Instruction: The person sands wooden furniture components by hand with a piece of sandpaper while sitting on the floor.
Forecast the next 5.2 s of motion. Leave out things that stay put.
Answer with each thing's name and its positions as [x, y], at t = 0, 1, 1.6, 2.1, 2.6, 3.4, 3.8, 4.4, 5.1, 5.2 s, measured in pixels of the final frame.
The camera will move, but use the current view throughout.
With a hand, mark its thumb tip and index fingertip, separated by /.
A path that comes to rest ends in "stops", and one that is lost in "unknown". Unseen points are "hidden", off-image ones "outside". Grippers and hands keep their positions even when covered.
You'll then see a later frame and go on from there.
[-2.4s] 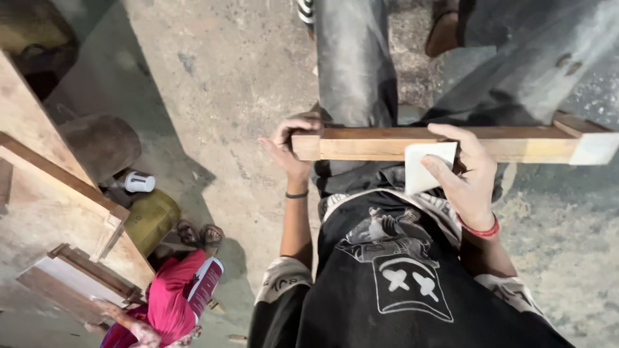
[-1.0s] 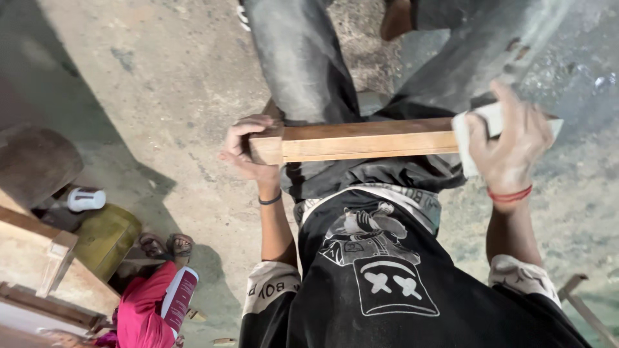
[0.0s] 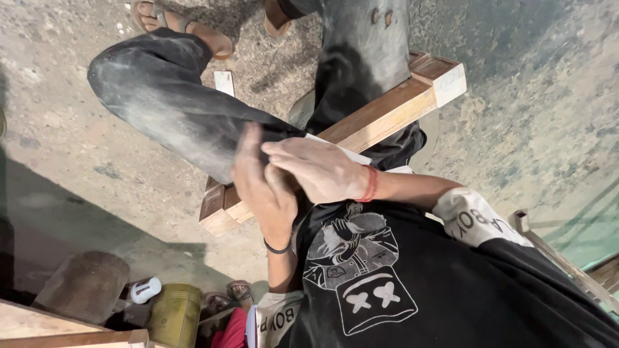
wooden furniture frame: [343, 138] [333, 142] [336, 151] [342, 148] [322, 160] [334, 156] [332, 159] [333, 154] stops
white sandpaper piece: [334, 152] hidden [378, 132] [366, 139] [353, 146] [355, 153] [369, 140] [377, 129] [384, 124] [379, 127]
left hand: [272, 159]/[250, 130] [313, 203]/[265, 182] [403, 163]/[385, 121] [287, 233]/[237, 221] [363, 180]/[352, 145] [381, 194]/[359, 157] [382, 189]/[374, 151] [395, 169]/[388, 135] [370, 164]/[370, 154] [360, 169]/[360, 158]
right hand: [294, 170]/[276, 154] [302, 195]/[270, 180] [389, 146]/[387, 122] [262, 222]/[234, 216] [375, 149]/[361, 139] [389, 162]/[369, 149] [389, 159]/[373, 145] [406, 146]/[390, 130] [381, 151]/[375, 116] [376, 156]/[368, 118]

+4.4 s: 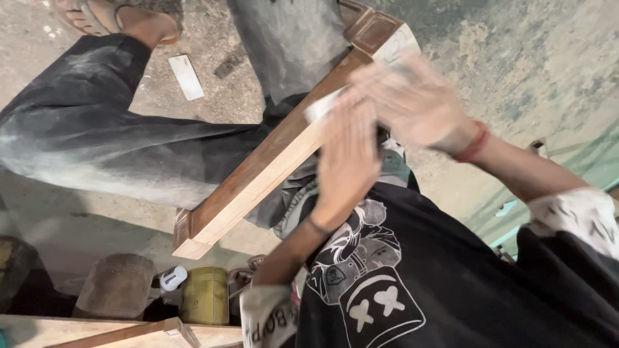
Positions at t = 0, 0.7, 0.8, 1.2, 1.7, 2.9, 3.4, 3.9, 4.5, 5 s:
wooden furniture frame: [295, 137] [289, 139] [291, 135] [289, 135] [268, 143] [264, 148] [317, 126] [301, 129] [270, 141] [291, 132]
white sandpaper piece: [343, 100] [348, 95] [342, 100] [338, 113] [326, 119] [276, 158] [282, 155] [327, 108] [214, 219] [193, 236]
left hand: [372, 142]/[358, 105] [337, 147]/[336, 134] [327, 153]/[325, 140] [172, 225]/[163, 217] [155, 234]/[180, 216] [163, 235]/[186, 215] [184, 230]/[202, 214] [178, 265]/[191, 219] [192, 254]/[167, 250] [196, 220]/[197, 185]
right hand: [379, 118]/[356, 101] [350, 128]/[336, 85] [344, 135]/[328, 89] [311, 145]/[299, 121] [314, 154]/[310, 127] [262, 179]/[261, 177] [262, 192]/[253, 188] [290, 133]/[301, 123] [200, 231]/[200, 223] [183, 246]/[169, 251]

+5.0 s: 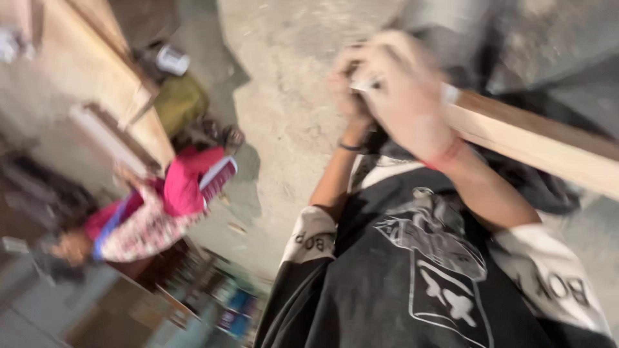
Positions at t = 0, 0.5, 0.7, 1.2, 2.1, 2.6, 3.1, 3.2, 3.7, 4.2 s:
wooden furniture frame: [503, 130] [547, 161] [537, 135] [525, 128] [520, 109] [529, 117] [517, 107] [517, 110] [514, 111] [516, 105]
white sandpaper piece: [392, 90] [411, 93] [393, 54] [379, 55] [350, 46] [364, 49] [362, 67] [378, 68] [388, 57] [359, 53]
left hand: [338, 73]/[367, 54] [352, 79]/[397, 66] [347, 68]/[389, 46] [335, 70]/[376, 43] [333, 65]/[364, 32] [330, 67]/[372, 39] [323, 74]/[361, 44] [321, 78]/[366, 50] [312, 74]/[371, 45] [309, 64]/[366, 36]
right hand: [365, 83]/[362, 71] [384, 88]/[395, 79] [369, 60]/[384, 55] [357, 59]/[372, 52] [326, 51]/[343, 41] [344, 53]/[361, 40] [345, 64]/[364, 52] [354, 63]/[373, 53] [359, 54]/[380, 42] [344, 62]/[355, 45]

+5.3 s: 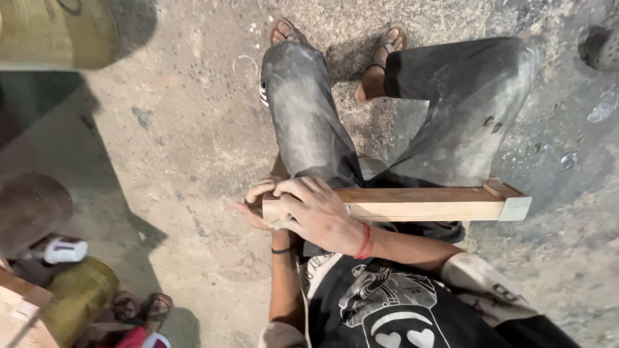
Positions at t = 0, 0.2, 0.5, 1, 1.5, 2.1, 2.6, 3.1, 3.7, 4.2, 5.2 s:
wooden furniture frame: [397, 205] [387, 201] [391, 203] [387, 201] [392, 200] [398, 209] [388, 203] [392, 199] [383, 205] [392, 204] [399, 196]
white sandpaper piece: [305, 206] [284, 199] [292, 196] [281, 200] [274, 215] [289, 209] [254, 202] [268, 198] [288, 210] [269, 199] [282, 225]
left hand: [234, 205]/[265, 191] [237, 193]/[256, 185] [234, 197]/[265, 184] [237, 192]/[261, 185] [237, 195]/[262, 189] [242, 196]/[268, 188] [239, 191]/[254, 179] [241, 191]/[254, 176] [237, 202]/[268, 193] [240, 200]/[259, 186] [238, 181]/[263, 172]
right hand: [271, 224]/[275, 208] [253, 214]/[265, 205] [264, 217]/[272, 201] [254, 215]/[261, 198] [253, 220]/[262, 205] [270, 216]/[271, 193] [246, 205]/[248, 184] [256, 196]/[258, 181] [266, 202]/[278, 188] [261, 204]/[268, 188] [257, 215]/[261, 199]

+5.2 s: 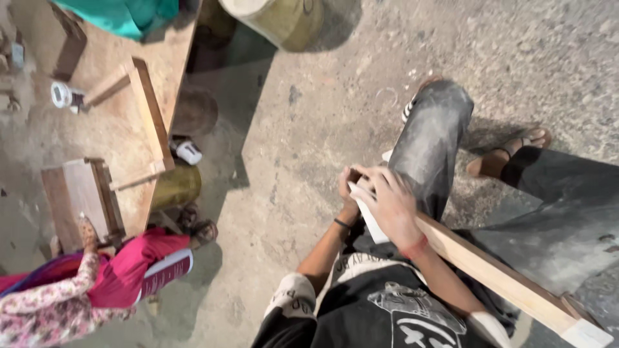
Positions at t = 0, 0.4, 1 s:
right hand: [355, 191]/[366, 182] [352, 188]/[359, 169] [358, 185]/[371, 178]

